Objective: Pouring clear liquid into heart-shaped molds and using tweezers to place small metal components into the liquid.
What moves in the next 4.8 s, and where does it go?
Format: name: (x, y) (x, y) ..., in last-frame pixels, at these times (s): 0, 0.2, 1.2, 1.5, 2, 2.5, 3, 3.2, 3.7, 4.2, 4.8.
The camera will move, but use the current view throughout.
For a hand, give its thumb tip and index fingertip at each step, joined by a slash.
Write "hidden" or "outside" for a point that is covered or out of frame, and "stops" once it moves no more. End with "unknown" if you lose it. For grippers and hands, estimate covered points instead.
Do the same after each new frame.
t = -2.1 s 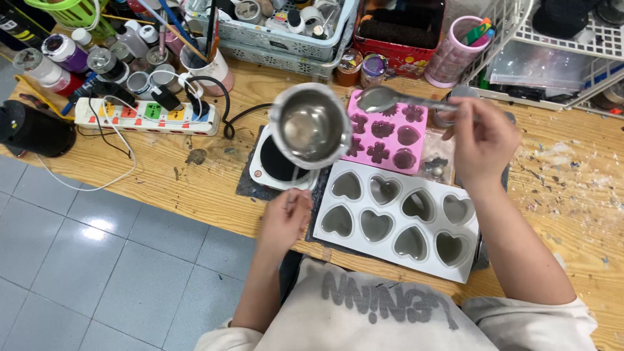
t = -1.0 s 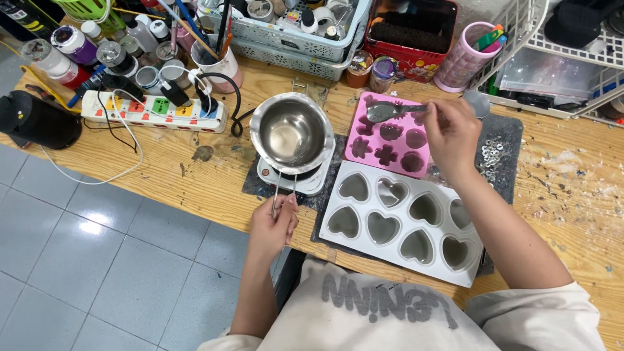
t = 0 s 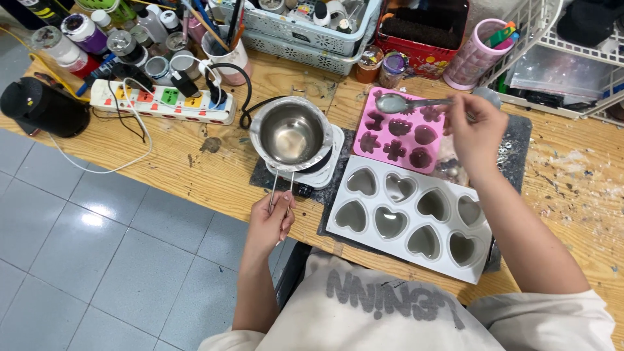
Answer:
steel melting pot with wire handle: (291, 134) (300, 137) (314, 137) (316, 137) (316, 138) (318, 139) (317, 138) (316, 138) (317, 139) (316, 135) (312, 133)
metal spoon: (411, 102) (405, 95) (342, 142) (335, 150) (334, 151) (334, 151) (334, 151) (334, 151) (337, 131) (381, 125) (373, 130)
left hand: (287, 194)/(293, 208) (290, 196)/(298, 209) (266, 182)/(271, 176) (262, 177)/(267, 171) (261, 177)/(266, 171) (262, 178)/(267, 171) (264, 181)/(270, 174) (265, 183)/(271, 177) (282, 194)/(294, 191) (292, 194)/(312, 206) (297, 194)/(319, 204)
right hand: (454, 98)/(447, 96) (469, 94)/(458, 90) (364, 138)/(358, 129) (362, 153)/(368, 146) (346, 174)/(345, 168) (348, 175)/(348, 168) (378, 147)/(374, 143) (375, 132)/(373, 123) (361, 151)/(356, 138) (417, 155)/(412, 151) (412, 164)/(406, 158)

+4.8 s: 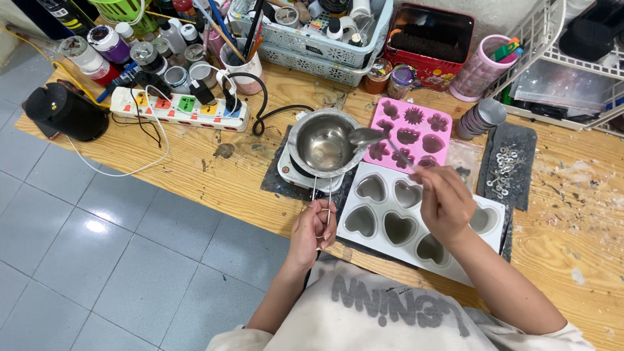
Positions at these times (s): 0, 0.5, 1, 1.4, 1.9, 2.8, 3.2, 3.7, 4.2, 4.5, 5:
metal spoon: (387, 140) (395, 147) (392, 136) (387, 151) (357, 146) (331, 160) stops
left hand: (311, 202)/(332, 212) (316, 203)/(338, 211) (320, 205)/(341, 212) (322, 204)/(344, 213) (324, 206)/(347, 213) (271, 194)/(296, 195) (287, 215)/(261, 207) (518, 215)/(517, 210) (506, 198)/(505, 190) (505, 189)/(506, 186) (508, 187)/(507, 186)
right hand: (426, 173)/(421, 167) (432, 177)/(426, 171) (421, 168)/(417, 160) (419, 186)/(416, 180) (393, 169)/(387, 159) (531, 221)/(513, 210) (545, 216)/(550, 207) (523, 207)/(523, 207) (518, 219)/(521, 206) (519, 214)/(519, 207) (535, 223)/(534, 212)

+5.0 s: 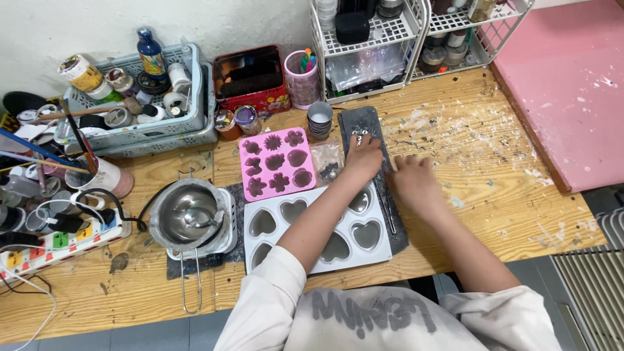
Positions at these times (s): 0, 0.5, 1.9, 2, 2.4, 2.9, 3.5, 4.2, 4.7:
left hand: (374, 160)/(375, 158) (363, 162)/(371, 159) (244, 272)/(238, 260) (241, 273)/(236, 262) (243, 271)/(243, 265) (241, 272)/(237, 260) (242, 267)/(238, 251) (233, 274)/(235, 260) (168, 288)/(204, 274)
right hand: (399, 181)/(396, 171) (392, 181)/(392, 170) (385, 223)/(384, 214) (387, 223)/(385, 213) (388, 231)/(386, 217) (385, 227)/(382, 216) (380, 215)/(378, 203) (382, 217)/(380, 204) (392, 204)/(389, 198)

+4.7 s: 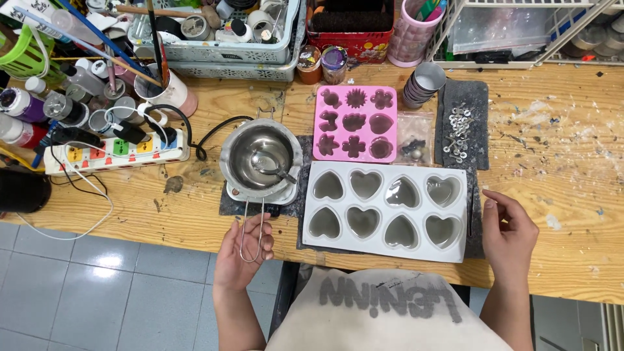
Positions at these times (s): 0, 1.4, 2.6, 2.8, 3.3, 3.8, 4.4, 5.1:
steel melting pot with wire handle: (261, 157) (368, 147) (374, 122) (355, 118) (260, 146) (255, 161) (251, 158) (255, 152)
metal spoon: (278, 172) (396, 145) (410, 133) (394, 131) (283, 152) (275, 161) stops
left hand: (230, 220)/(266, 216) (342, 209)/(354, 213) (348, 178)/(345, 183) (333, 173)/(344, 188) (254, 207)/(279, 215) (244, 217)/(270, 223) (218, 219)/(254, 216) (221, 223)/(252, 221)
right hand: (489, 202)/(487, 193) (433, 169)/(425, 157) (442, 161)/(435, 142) (426, 157)/(420, 136) (434, 177)/(432, 154) (488, 180)/(481, 179) (498, 180)/(484, 199) (500, 188)/(486, 201)

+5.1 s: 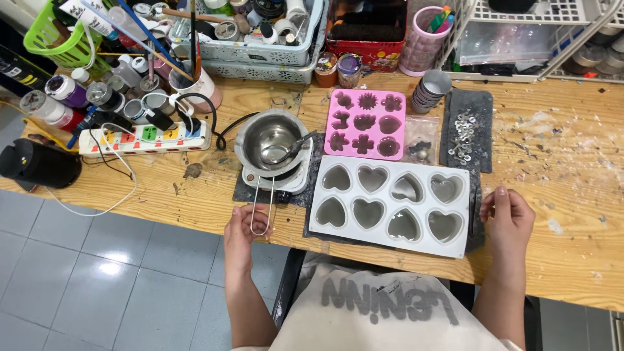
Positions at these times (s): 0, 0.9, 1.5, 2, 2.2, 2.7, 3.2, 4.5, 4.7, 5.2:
small metal wick tab: hidden hidden hidden hidden hidden hidden (476, 150) (448, 256) (444, 255) (440, 257)
left hand: (236, 208)/(264, 209) (300, 216)/(292, 210) (431, 219)/(429, 210) (451, 165)/(456, 160) (456, 153)/(454, 153) (455, 155)/(455, 150) (459, 154)/(458, 148) (437, 259)/(438, 250) (434, 259)/(435, 252) (434, 258)/(433, 251)
right hand: (500, 189)/(487, 201) (497, 177)/(497, 177) (473, 158)/(479, 150) (478, 150)/(482, 147) (479, 152)/(481, 148) (484, 148)/(483, 146) (490, 145)/(487, 146) (452, 262)/(460, 256) (446, 263)/(453, 259) (442, 265)/(448, 258)

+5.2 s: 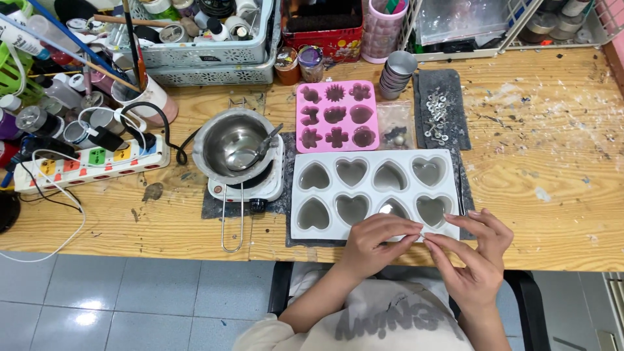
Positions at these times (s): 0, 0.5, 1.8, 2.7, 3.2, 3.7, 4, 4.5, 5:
small metal wick tab: (422, 236) (422, 239) (456, 218) (455, 216) (458, 214) (428, 173) (415, 172) stops
left hand: (417, 238)/(415, 231) (417, 244)/(417, 231) (409, 229)/(408, 214) (416, 241)/(413, 239) (416, 243)/(410, 236) (415, 216)/(411, 192) stops
right hand: (426, 244)/(430, 234) (425, 243)/(432, 239) (469, 225)/(475, 219) (467, 217)/(467, 211) (469, 218)/(471, 214) (439, 178)/(438, 170) (427, 179)/(425, 169) (422, 179)/(420, 170) (420, 179)/(418, 170)

